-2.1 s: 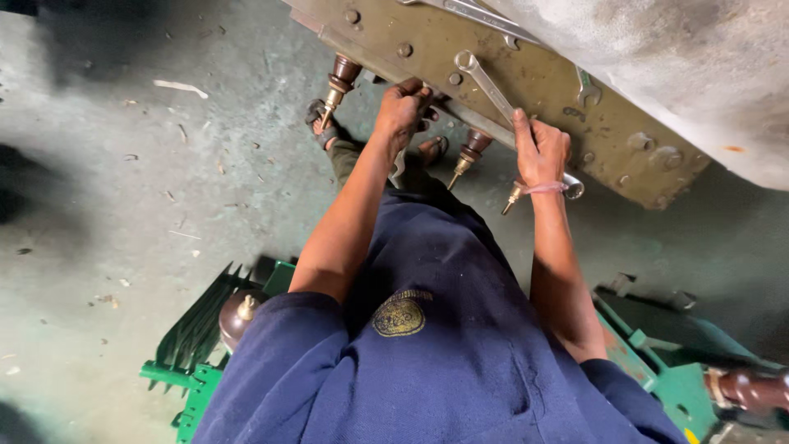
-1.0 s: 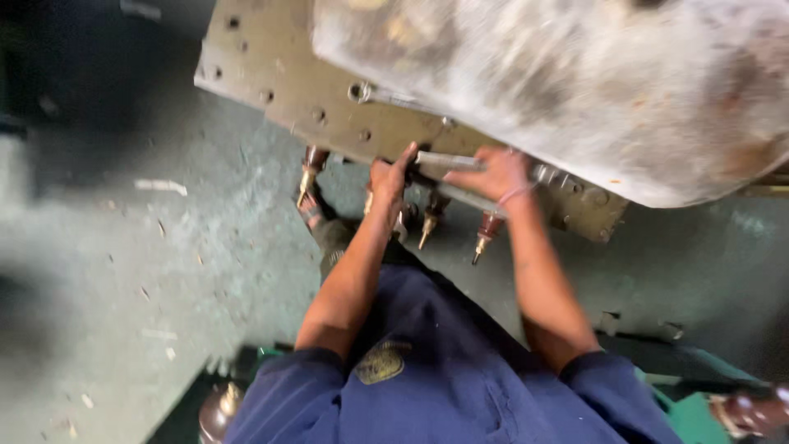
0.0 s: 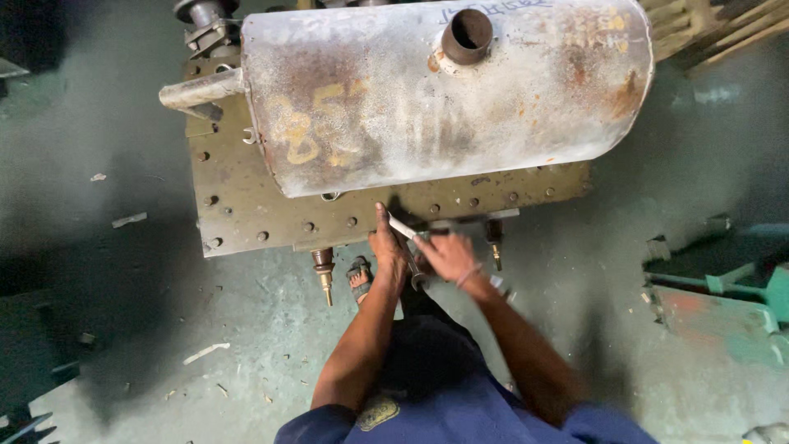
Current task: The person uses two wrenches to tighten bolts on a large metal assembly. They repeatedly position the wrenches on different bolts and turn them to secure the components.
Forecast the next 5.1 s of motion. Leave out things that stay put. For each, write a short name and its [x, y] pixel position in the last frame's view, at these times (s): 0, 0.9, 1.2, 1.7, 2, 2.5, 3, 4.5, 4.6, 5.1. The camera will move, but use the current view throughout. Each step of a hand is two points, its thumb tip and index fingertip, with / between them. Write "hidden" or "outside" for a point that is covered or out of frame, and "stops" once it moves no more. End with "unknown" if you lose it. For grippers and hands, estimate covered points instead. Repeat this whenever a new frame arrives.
long double-ended ring wrench: [441, 252] [458, 203] [458, 218] [456, 216] [460, 203] [453, 230] [427, 245] [417, 259] [447, 229] [464, 214]
right hand: [420, 239]/[430, 257] [416, 219]/[434, 213] [417, 233]/[441, 237] [416, 220]/[437, 226] [415, 220]/[435, 222] [421, 220]/[443, 231] [419, 226]/[434, 239] [409, 232]/[422, 241] [413, 227]/[435, 230] [422, 223]/[447, 229]

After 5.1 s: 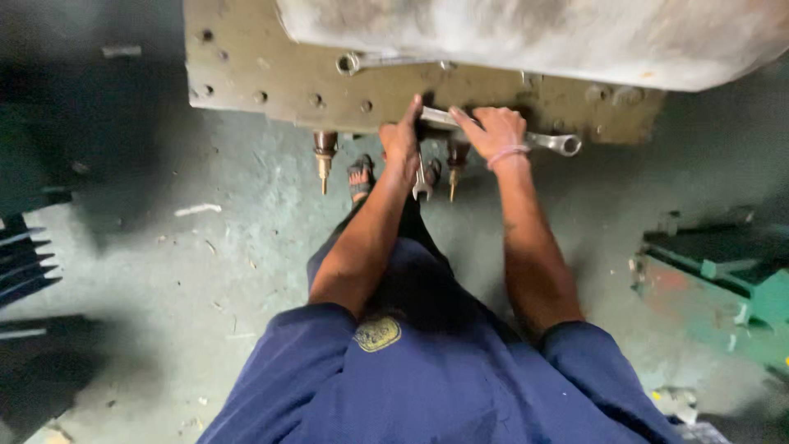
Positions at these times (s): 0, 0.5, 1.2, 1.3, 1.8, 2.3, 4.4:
long double-ended ring wrench: [496, 130] [440, 180] [480, 108] [486, 138] [468, 110] [484, 91] [424, 180]
open-ended wrench: [419, 160] [416, 166] [413, 167] [412, 168] [401, 167] [404, 159] hidden
left hand: [416, 99]/[411, 102] [412, 104]/[407, 105] [406, 107]/[404, 114] [408, 107]/[406, 113] [395, 111]/[388, 115] [403, 87]/[402, 99] unknown
right hand: [445, 128]/[470, 142] [435, 154]/[444, 174] [458, 119]/[490, 136] [462, 136]/[478, 133] [468, 126]/[486, 91] [467, 117]/[500, 94] [427, 211]/[444, 221]

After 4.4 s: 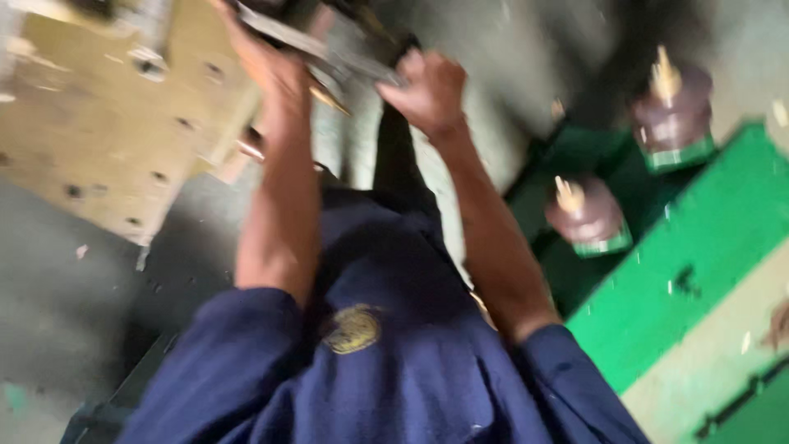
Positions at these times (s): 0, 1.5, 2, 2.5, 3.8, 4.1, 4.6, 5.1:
long double-ended ring wrench: [339, 58] outside outside outside outside outside outside outside
open-ended wrench: hidden [297, 85] [295, 82] [286, 115] [319, 11] [318, 15] [317, 6] hidden
right hand: [376, 79]/[401, 65] outside outside outside outside outside outside outside

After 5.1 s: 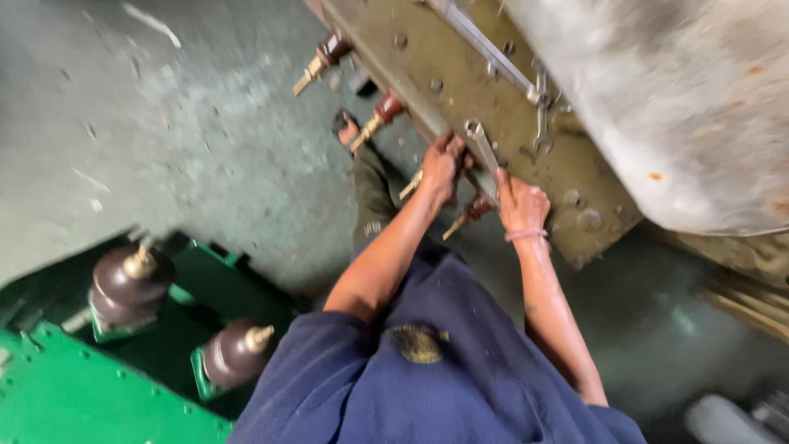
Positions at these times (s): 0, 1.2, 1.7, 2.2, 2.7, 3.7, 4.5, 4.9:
long double-ended ring wrench: [502, 180] [495, 164] [490, 175] [489, 177] [485, 179] [482, 173] stops
open-ended wrench: hidden hidden [404, 138] [398, 140] [382, 144] [407, 163] [385, 134] hidden
left hand: [462, 137]/[466, 122] [453, 109]/[462, 99] [441, 121]/[448, 116] [436, 119]/[447, 109] [427, 112]/[432, 104] [431, 122]/[440, 107] [420, 103]/[430, 96] [423, 123]/[431, 114]
right hand: [500, 174]/[502, 195] [485, 155]/[492, 178] [478, 156]/[487, 180] [476, 155]/[485, 177] [472, 157]/[481, 180] [471, 154]/[477, 169] [471, 158]/[474, 166] [466, 153]/[477, 175]

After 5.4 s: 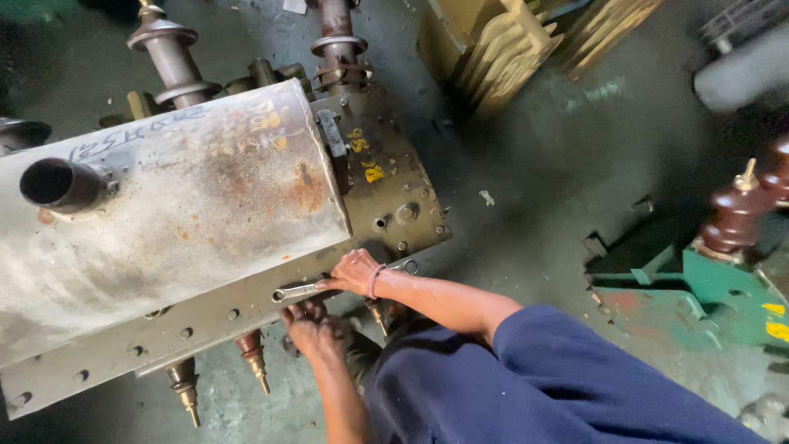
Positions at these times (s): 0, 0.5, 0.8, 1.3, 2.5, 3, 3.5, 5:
open-ended wrench: hidden hidden [279, 348] [285, 346] hidden hidden hidden [326, 313]
right hand: [317, 289]/[345, 280] [318, 289]/[342, 282] [320, 285]/[326, 283] [321, 285]/[341, 277] [317, 288]/[339, 278] [317, 287]/[345, 279] [320, 285]/[347, 276] [328, 274]/[338, 272]

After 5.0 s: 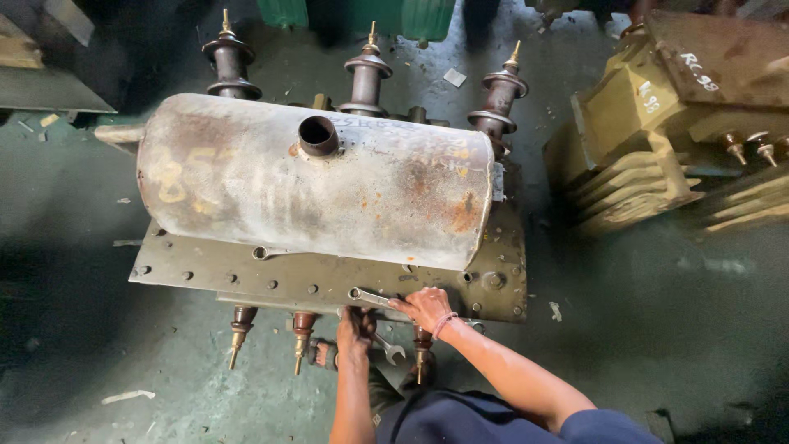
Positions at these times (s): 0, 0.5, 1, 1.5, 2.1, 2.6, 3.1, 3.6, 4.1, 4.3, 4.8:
long double-ended ring wrench: [413, 310] [414, 311] [413, 314] [424, 309] [426, 311] [420, 318] [434, 312] [426, 321] [384, 362] [426, 311] [427, 295]
open-ended wrench: [375, 338] [380, 339] [374, 343] [379, 341] [389, 332] [359, 345] [367, 347] [368, 346] [367, 347] [365, 347] [367, 341]
left hand: [345, 301]/[358, 300] [360, 298]/[364, 300] [354, 300]/[368, 303] [366, 319]/[366, 310] [359, 309]/[361, 299] [358, 290]/[357, 303] [369, 293]/[371, 311] [367, 290]/[371, 305] [362, 289]/[365, 297] [363, 286]/[367, 298] [365, 281]/[365, 290]
right hand: [396, 305]/[403, 308] [391, 307]/[415, 313] [389, 310]/[414, 317] [404, 306]/[426, 316] [405, 305]/[429, 316] [398, 317]/[417, 316] [395, 324]/[416, 329] [386, 320]/[408, 334] [385, 321]/[392, 340] [382, 322]/[403, 328] [390, 309]/[411, 315]

